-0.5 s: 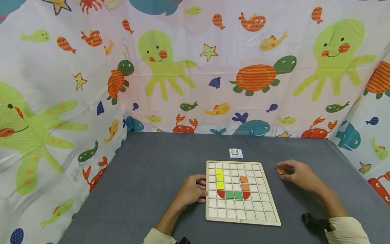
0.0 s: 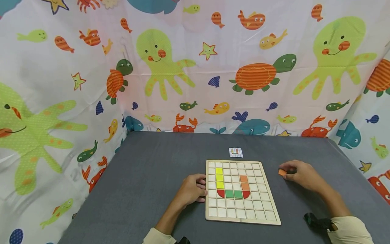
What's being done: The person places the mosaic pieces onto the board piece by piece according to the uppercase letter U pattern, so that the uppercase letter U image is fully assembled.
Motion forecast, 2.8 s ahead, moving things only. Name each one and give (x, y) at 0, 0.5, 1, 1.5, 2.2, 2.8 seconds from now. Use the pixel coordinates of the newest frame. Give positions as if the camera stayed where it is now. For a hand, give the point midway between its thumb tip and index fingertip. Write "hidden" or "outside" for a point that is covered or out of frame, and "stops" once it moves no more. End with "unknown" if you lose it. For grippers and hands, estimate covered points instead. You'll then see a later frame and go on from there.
orange square mosaic tile: (282, 173) (280, 174) (272, 173) (261, 171) (248, 172) (243, 172)
right hand: (282, 172) (281, 173) (271, 173) (261, 170) (248, 170) (244, 170)

